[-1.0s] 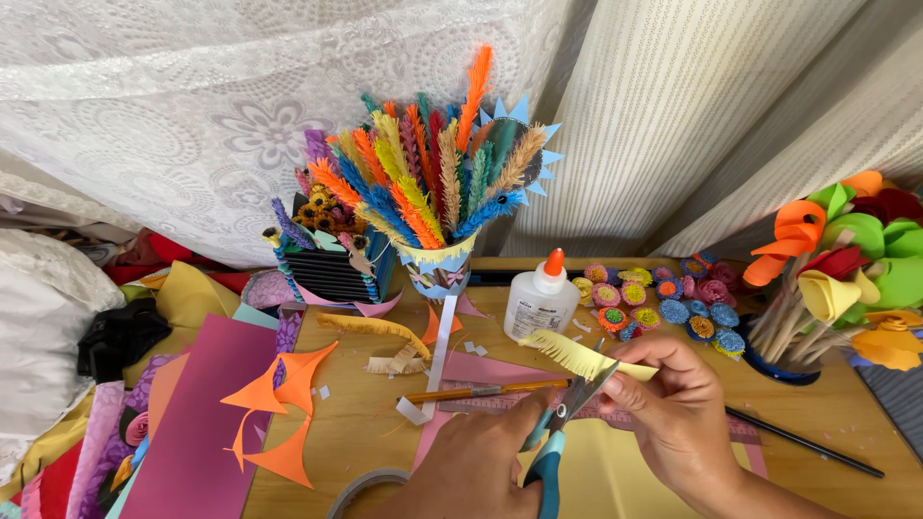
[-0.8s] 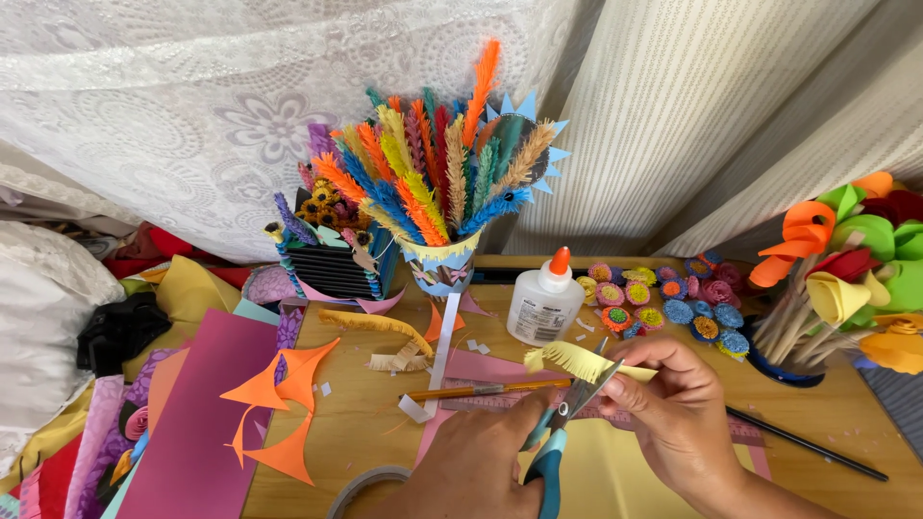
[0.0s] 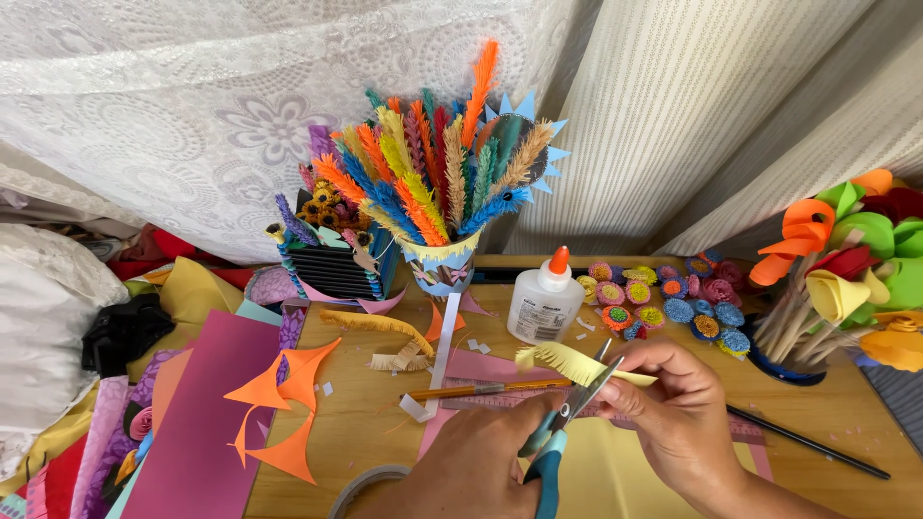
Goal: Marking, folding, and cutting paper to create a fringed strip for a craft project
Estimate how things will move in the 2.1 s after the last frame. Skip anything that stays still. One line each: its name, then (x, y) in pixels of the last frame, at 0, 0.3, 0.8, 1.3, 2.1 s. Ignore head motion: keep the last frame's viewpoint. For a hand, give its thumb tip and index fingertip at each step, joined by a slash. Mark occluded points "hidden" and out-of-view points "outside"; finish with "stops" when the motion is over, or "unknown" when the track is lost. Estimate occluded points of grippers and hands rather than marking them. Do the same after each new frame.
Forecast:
left hand: (536, 474)/(571, 397) (531, 472)/(566, 395) (535, 477)/(574, 398) (528, 477)/(559, 396) (518, 471)/(552, 395)

